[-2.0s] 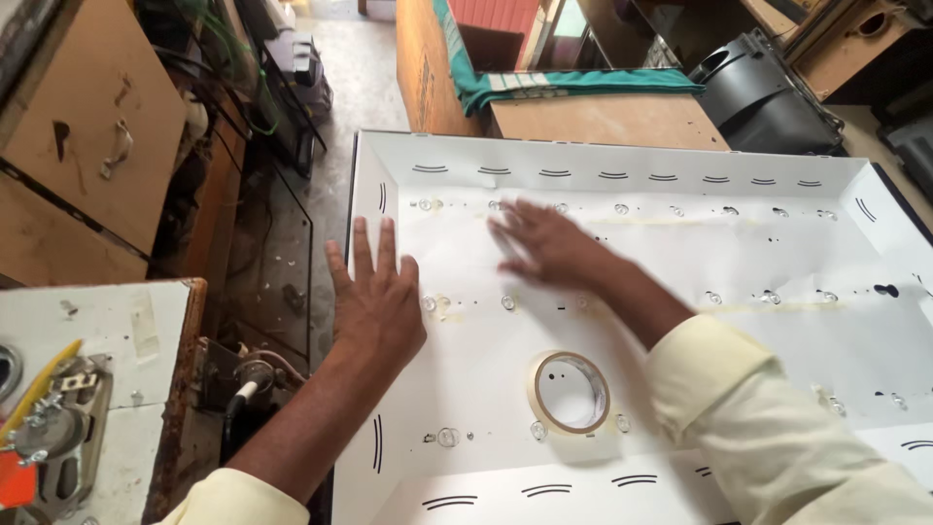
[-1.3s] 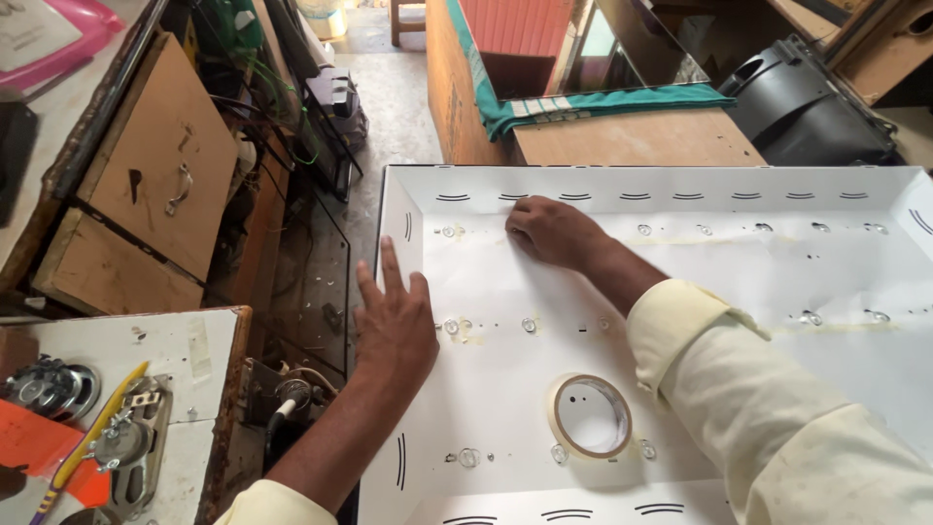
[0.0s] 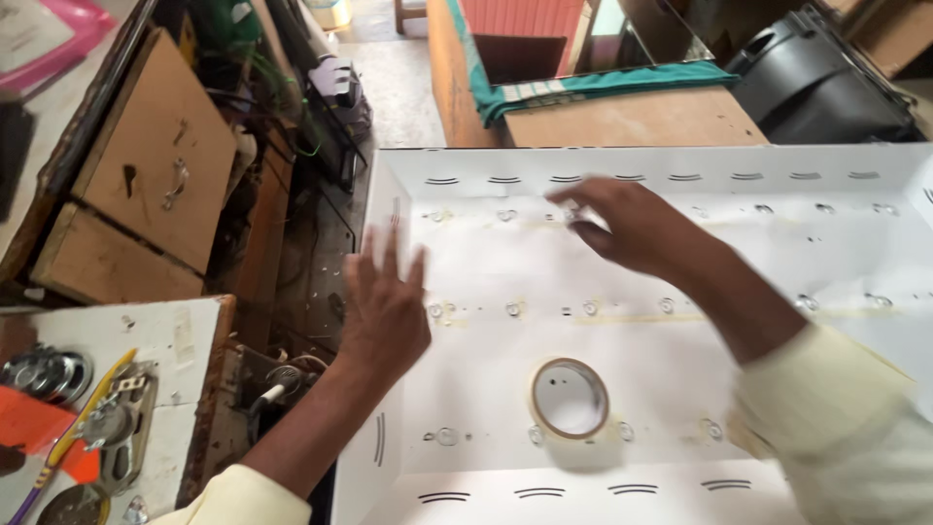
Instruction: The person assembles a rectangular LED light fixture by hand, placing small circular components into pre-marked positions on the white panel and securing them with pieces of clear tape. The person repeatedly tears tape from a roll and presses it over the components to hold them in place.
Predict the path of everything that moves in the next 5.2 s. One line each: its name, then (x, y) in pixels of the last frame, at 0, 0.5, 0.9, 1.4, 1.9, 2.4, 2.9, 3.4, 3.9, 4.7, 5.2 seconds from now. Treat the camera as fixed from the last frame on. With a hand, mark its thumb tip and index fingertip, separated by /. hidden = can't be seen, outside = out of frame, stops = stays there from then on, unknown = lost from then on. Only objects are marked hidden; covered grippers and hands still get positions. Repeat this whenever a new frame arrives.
roll of beige tape: (569, 398) (559, 381) (616, 487) (577, 502) outside (470, 412) (432, 376) stops
small piece of tape: hidden hidden hidden hidden hidden outside (863, 355) (853, 327) outside outside outside
left hand: (401, 299)/(420, 248) (552, 425)/(553, 417) outside outside/(640, 507) outside (528, 440)/(534, 376) (590, 454)/(582, 406) (633, 502)/(624, 434) (518, 469)/(529, 430) outside outside
right hand: (576, 227)/(554, 198) (679, 446)/(664, 386) (680, 502)/(674, 469) outside/(706, 507) outside outside (791, 438)/(862, 356) (782, 411)/(850, 328) outside outside outside

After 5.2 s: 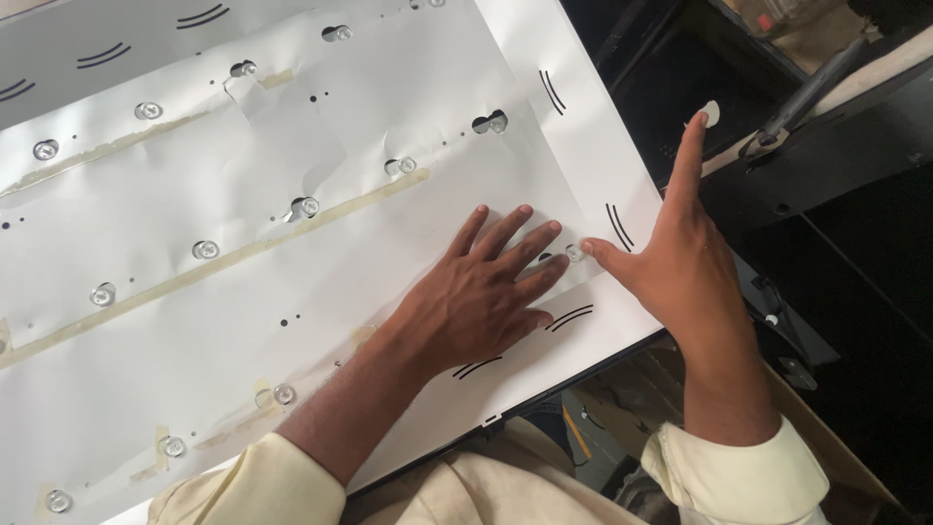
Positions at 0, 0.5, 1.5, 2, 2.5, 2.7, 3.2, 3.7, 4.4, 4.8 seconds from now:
small piece of tape: (710, 114) (692, 119) (500, 428) (472, 436) (456, 440) (479, 320) (523, 88) (532, 79) (509, 79) (517, 83)
small piece of tape: hidden hidden hidden hidden hidden (380, 370) (467, 125) (500, 122) (491, 172) (412, 180)
left hand: (548, 318)/(563, 264) (543, 301)/(564, 266) (484, 448)/(487, 430) (461, 465)/(462, 447) (441, 439)/(450, 443) (366, 373)/(385, 348) (465, 215)/(462, 124) (494, 212)/(494, 129) (494, 266)/(493, 181) (412, 265)/(409, 182)
right hand: (588, 247)/(707, 116) (591, 258)/(695, 125) (525, 432)/(519, 415) (485, 453)/(487, 428) (458, 447)/(467, 436) (509, 419)/(521, 364) (534, 199)/(530, 92) (539, 187)/(539, 80) (522, 190)/(516, 84) (518, 193)/(520, 86)

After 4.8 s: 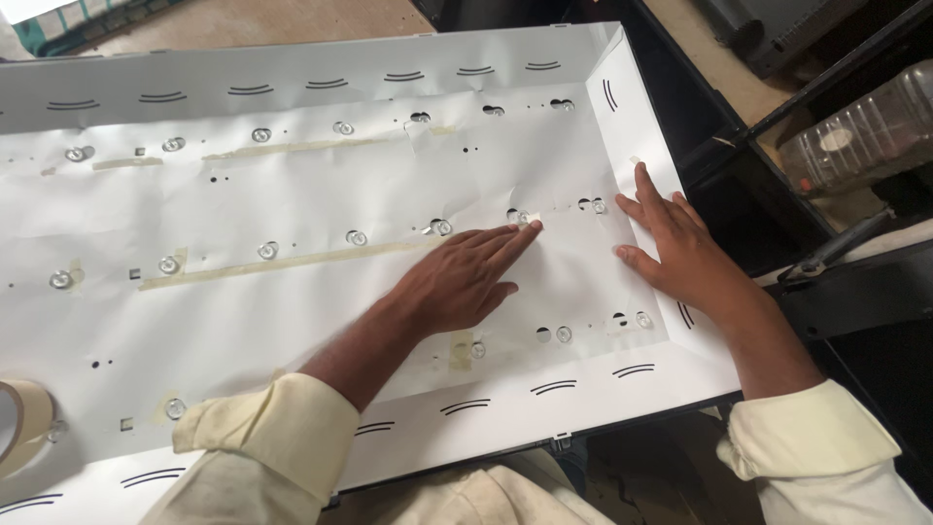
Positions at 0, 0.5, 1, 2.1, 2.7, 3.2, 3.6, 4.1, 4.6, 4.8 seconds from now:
small piece of tape: (637, 160) (639, 159) (639, 160) (631, 167) (617, 146) (516, 275) (451, 370) (392, 131) (344, 151) (368, 142)
small piece of tape: (535, 219) (540, 232) (543, 211) (422, 185) (406, 178) (436, 395) (429, 443) (314, 298) (347, 245) (363, 250)
left hand: (515, 290)/(533, 220) (513, 287)/(537, 233) (508, 262)/(530, 219) (398, 253)/(418, 186) (390, 262)/(405, 184) (420, 406)/(433, 397) (424, 463)/(429, 432) (320, 287)/(291, 231) (347, 245)/(332, 222) (353, 244)/(357, 241)
right hand: (615, 251)/(640, 163) (619, 244)/(644, 161) (619, 243)/(643, 161) (619, 254)/(637, 171) (603, 242)/(624, 150) (514, 373)/(520, 280) (469, 432)/(458, 367) (407, 247)/(405, 135) (380, 248)/(352, 161) (380, 245)/(369, 145)

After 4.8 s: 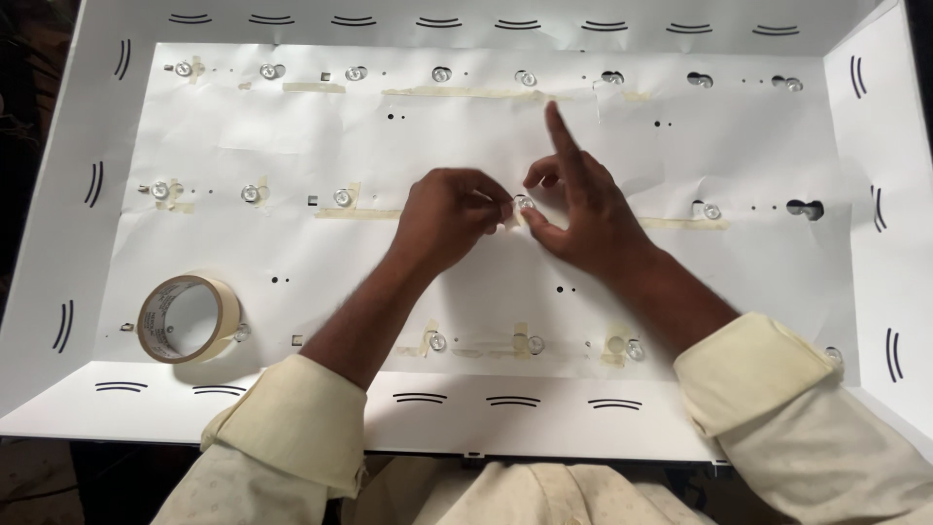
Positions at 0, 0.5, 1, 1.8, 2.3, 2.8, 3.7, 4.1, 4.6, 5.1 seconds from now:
small piece of tape: (548, 98) (549, 94) (549, 96) (548, 96) (542, 99) (545, 91) (653, 180) (611, 177) (613, 185) (619, 180)
small piece of tape: (512, 219) (515, 200) (520, 199) (521, 196) (517, 189) (515, 191) hidden hidden hidden hidden
left hand: (497, 207)/(502, 204) (502, 195)/(502, 195) (506, 184)/(508, 190) (507, 185)/(515, 189) (509, 194)/(509, 166) (515, 176)/(472, 128) (569, 242)/(583, 195) (564, 235)/(583, 200) (567, 197)/(597, 181) (580, 187)/(584, 188)
right hand: (525, 214)/(553, 103) (530, 211)/(556, 105) (530, 212)/(556, 105) (530, 210)/(554, 104) (530, 209)/(547, 107) (532, 201)/(556, 101) (664, 165)/(662, 159) (617, 178)/(622, 148) (632, 180)/(631, 129) (638, 173)/(633, 137)

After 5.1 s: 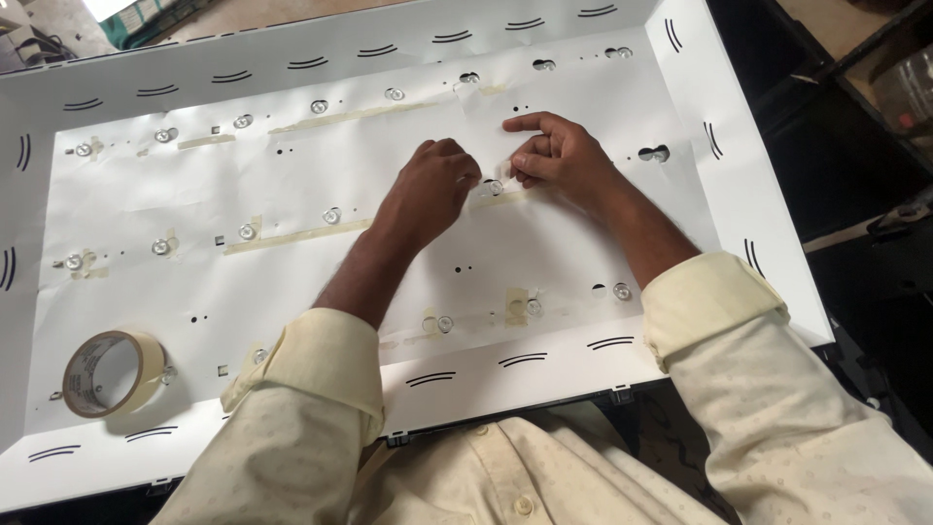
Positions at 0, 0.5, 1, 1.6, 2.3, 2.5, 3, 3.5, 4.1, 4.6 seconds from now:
left hand: (471, 182)/(476, 182) (463, 204)/(482, 196) (443, 227)/(480, 198) (478, 211)/(483, 202) (482, 195)/(487, 195) (470, 203)/(487, 202) (475, 199)/(493, 195) (482, 206)/(485, 193) (478, 195)/(485, 189) (478, 205)/(492, 190)
right hand: (518, 159)/(508, 128) (517, 159)/(507, 132) (505, 173)/(503, 161) (516, 153)/(513, 152) (522, 151)/(520, 150) stops

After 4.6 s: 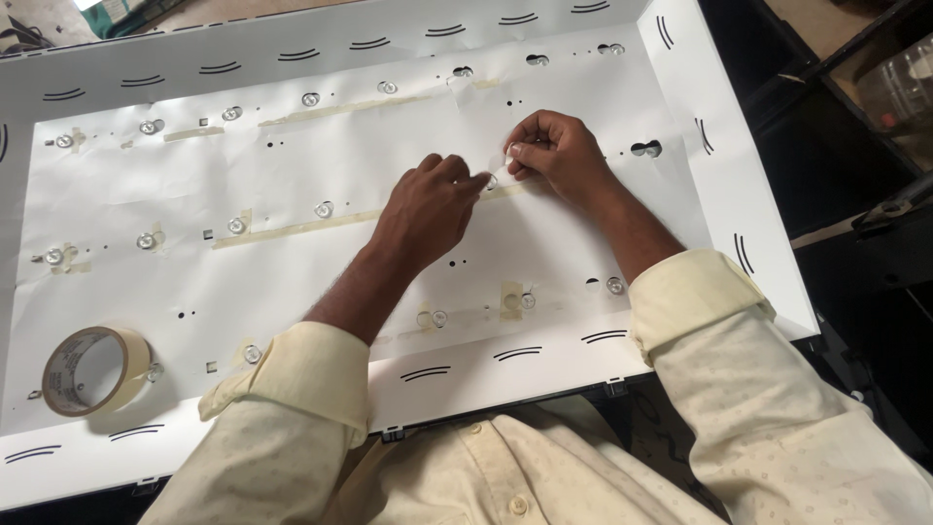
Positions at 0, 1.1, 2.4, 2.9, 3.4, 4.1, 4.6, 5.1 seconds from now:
small piece of tape: (507, 159) (510, 160) (490, 168) (487, 176) (480, 179) stops
left hand: (469, 197)/(483, 182) (477, 186)/(473, 178) (452, 213)/(471, 187) (481, 176)/(477, 174) (474, 177)/(472, 178) (473, 187)/(475, 183) (482, 189)/(472, 189) (478, 175)/(452, 158)
right hand: (515, 147)/(512, 143) (516, 148)/(513, 145) (496, 163)/(492, 156) (502, 172)/(492, 143) (499, 175)/(486, 145) stops

